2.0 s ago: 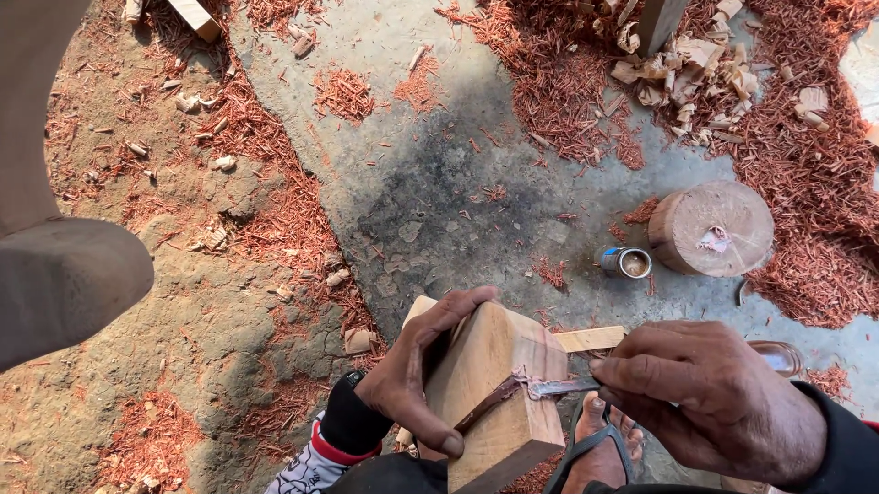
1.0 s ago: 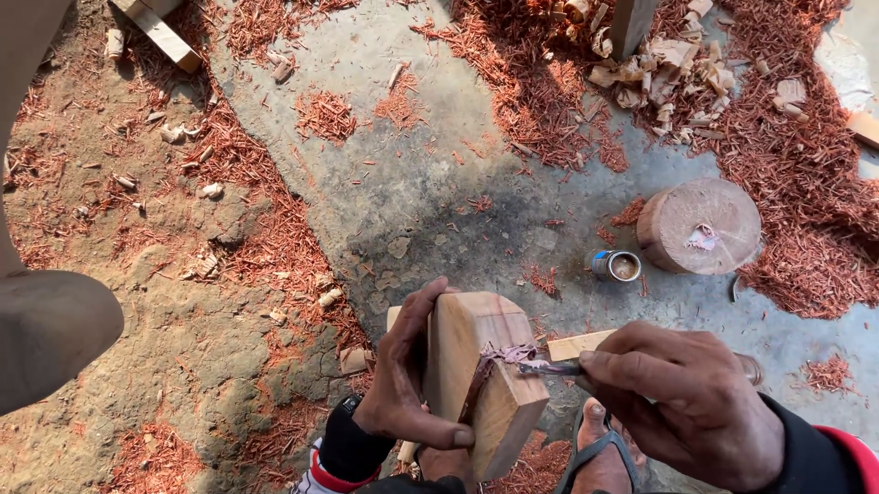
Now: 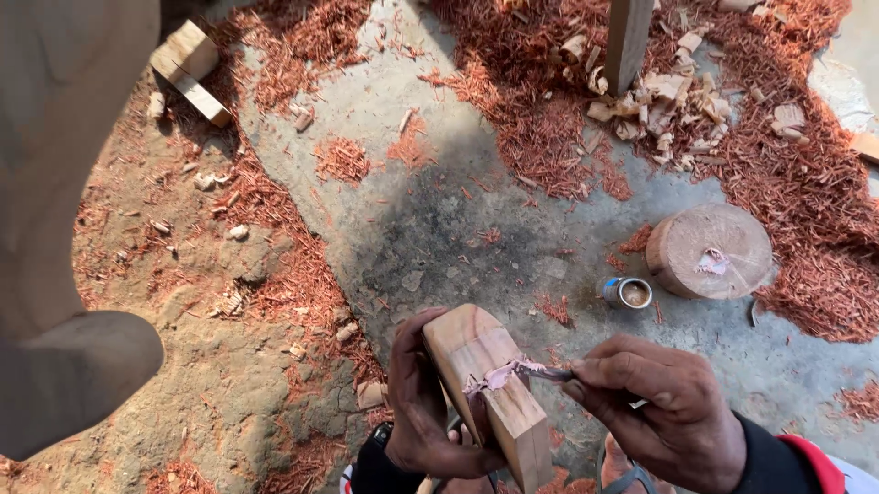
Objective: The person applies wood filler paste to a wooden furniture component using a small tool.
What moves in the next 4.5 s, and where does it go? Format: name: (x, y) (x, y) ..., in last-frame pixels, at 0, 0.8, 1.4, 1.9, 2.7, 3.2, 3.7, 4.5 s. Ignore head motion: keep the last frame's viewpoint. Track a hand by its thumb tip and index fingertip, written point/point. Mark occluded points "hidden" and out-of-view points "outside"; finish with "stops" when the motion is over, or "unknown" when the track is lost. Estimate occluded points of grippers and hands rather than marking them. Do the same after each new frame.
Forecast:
carved wooden furniture piece: (488, 388) (486, 395) (508, 440) (504, 455) (511, 486) (500, 482) (500, 492) (508, 452)
small chisel with wooden handle: (604, 383) (630, 382) (671, 382) (667, 385) (692, 383) (648, 427) (611, 394) (775, 311)
left hand: (493, 444)/(439, 310) (471, 469)/(447, 311) outside/(505, 339) outside/(517, 356) outside/(528, 399) outside/(537, 407) outside/(549, 423) (482, 459)/(515, 412)
right hand: (575, 394)/(578, 380) (585, 406)/(586, 383) (633, 426)/(615, 399) (639, 433)/(617, 408) (647, 441)/(632, 420) (626, 451)/(614, 428) (593, 442)/(584, 428) (759, 293)/(774, 309)

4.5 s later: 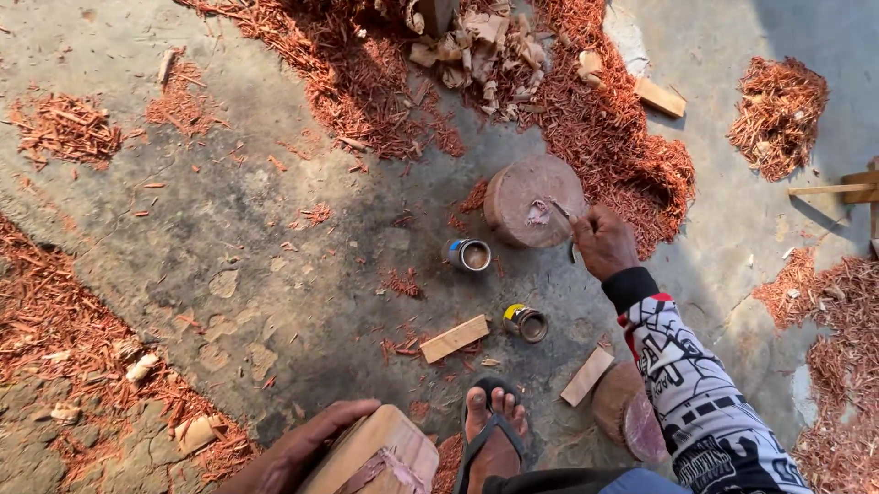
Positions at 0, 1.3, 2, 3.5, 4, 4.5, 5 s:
carved wooden furniture piece: (378, 460) (321, 429) (284, 416) (308, 410) (306, 409) (301, 405) (297, 422)
small chisel with wooden handle: (588, 235) (579, 270) (422, 366) (442, 393) (465, 424) (468, 458) (431, 413)
left hand: (348, 488)/(379, 407) outside/(322, 368) outside/(288, 359) outside/(283, 368) outside/(275, 369) outside/(281, 368) outside/(307, 389)
right hand: (576, 221)/(587, 232) (558, 256)/(566, 268) (395, 372)/(394, 356) (399, 402)/(386, 373) (405, 440)/(376, 400) outside/(368, 438) (407, 415)/(383, 398)

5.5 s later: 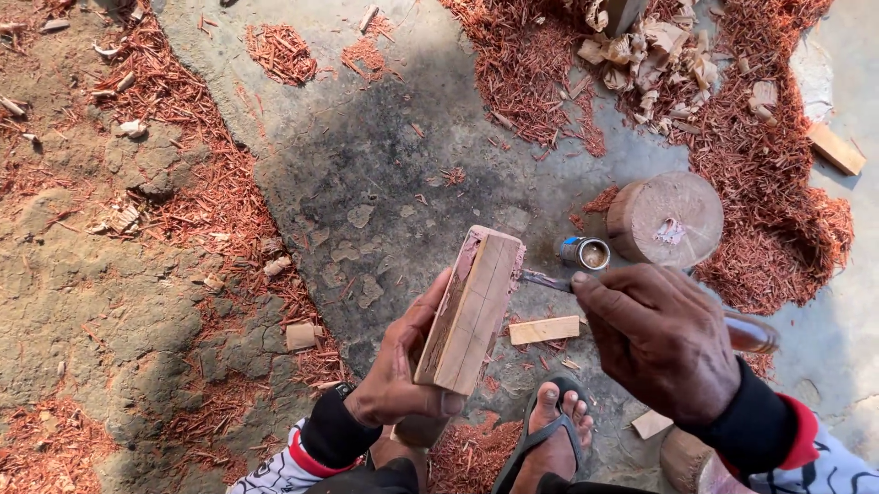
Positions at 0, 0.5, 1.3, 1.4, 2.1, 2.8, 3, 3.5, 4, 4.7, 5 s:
carved wooden furniture piece: (470, 313) (475, 319) (470, 309) (470, 309) (465, 300) (470, 301) (465, 295) (465, 298) (441, 301) (431, 310) (429, 311)
small chisel with wooden handle: (646, 306) (640, 311) (640, 336) (650, 327) (620, 347) (583, 334) (615, 334) (619, 343) (719, 271) (719, 276) (719, 279)
left hand: (451, 402)/(449, 272) (464, 411)/(447, 270) (463, 398)/(439, 265) (462, 398)/(440, 267) (457, 387)/(442, 268) (443, 375)/(480, 291) (447, 380)/(455, 270) (454, 387)/(438, 265) (433, 378)/(432, 271) (425, 377)/(416, 278) (424, 378)/(417, 279)
right hand: (592, 309)/(576, 284) (589, 305)/(581, 280) (574, 342)/(562, 305) (581, 338)/(564, 298) (565, 353)/(546, 319) (543, 354)/(526, 325) (565, 356)/(539, 319) (570, 353)/(551, 328) (702, 260)/(697, 254) (691, 252)/(698, 251) (690, 255)/(697, 256)

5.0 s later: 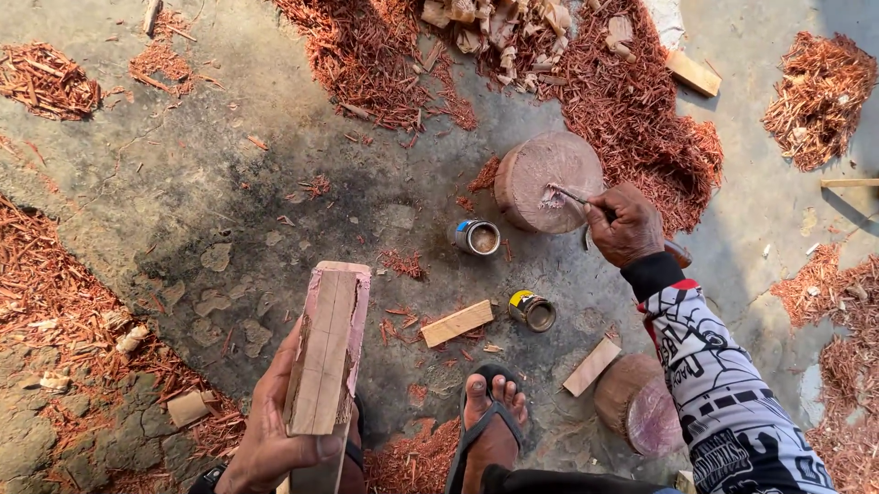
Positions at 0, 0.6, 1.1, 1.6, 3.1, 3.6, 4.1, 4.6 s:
carved wooden furniture piece: (327, 354) (327, 340) (256, 331) (233, 352) (262, 374) (288, 382) (307, 388) (313, 390)
small chisel with wooden handle: (619, 224) (601, 253) (542, 319) (403, 353) (400, 356) (431, 367) (462, 346) (478, 376)
left hand: (329, 437)/(313, 318) (276, 353)/(303, 316) (273, 408)/(240, 328) (280, 410)/(204, 370) (291, 424)/(209, 376) (312, 438)/(229, 384) (323, 437)/(238, 385) (341, 441)/(244, 387)
right hand: (589, 207)/(596, 206) (579, 241)/(581, 242) (530, 299)/(519, 290) (376, 370)/(349, 347) (381, 369)/(345, 361) (409, 397)/(364, 386) (430, 380)/(385, 365) (446, 412)/(400, 401)

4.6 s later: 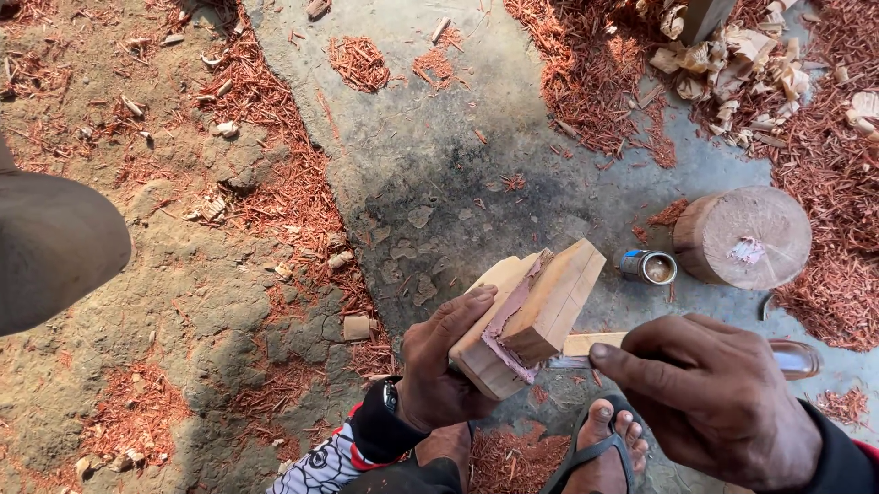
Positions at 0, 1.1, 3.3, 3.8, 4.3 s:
carved wooden furniture piece: (525, 318) (525, 319) (459, 303) (477, 301) (485, 329)
small chisel with wooden handle: (680, 361) (679, 369) (817, 293) (772, 310) (619, 346)
left hand: (525, 372)/(483, 292) (516, 365)/(487, 297) (439, 424)/(417, 351) (489, 454)/(457, 375) (486, 378)/(447, 308)
right hand: (628, 387)/(599, 353) (613, 405)/(594, 360) (795, 284)/(802, 286) (751, 298)/(748, 299) (595, 350)/(586, 330)

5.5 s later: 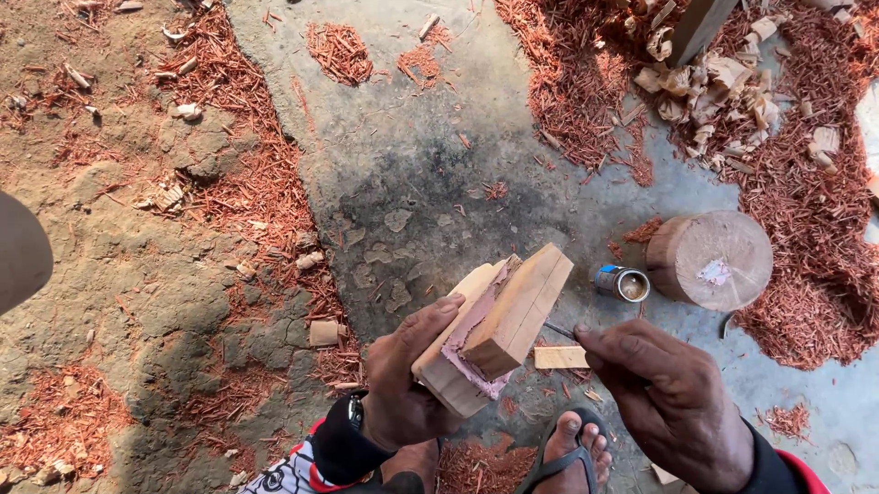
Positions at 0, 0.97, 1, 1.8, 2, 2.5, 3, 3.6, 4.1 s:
carved wooden furniture piece: (489, 327) (493, 335) (493, 335) (492, 342) (493, 343) (510, 342) (518, 343) (498, 324) (467, 308)
small chisel with wooden handle: (618, 362) (649, 353) (649, 353) (642, 370) (647, 381) (647, 390) (643, 425) (610, 387) (561, 370)
left hand: (486, 385)/(443, 302) (490, 392)/(447, 306) (490, 393)/(448, 307) (490, 415)/(450, 315) (489, 411)/(452, 317) (506, 398)/(468, 316) (511, 392)/(477, 322) (481, 379)/(453, 305) (465, 363)/(424, 289)
right hand: (593, 364)/(577, 334) (602, 363)/(582, 333) (602, 362)/(583, 332) (623, 349)/(592, 336) (619, 352)/(586, 343) (630, 367)/(599, 355) (615, 407)/(578, 395) (594, 373)/(567, 362) (562, 357)/(540, 342)

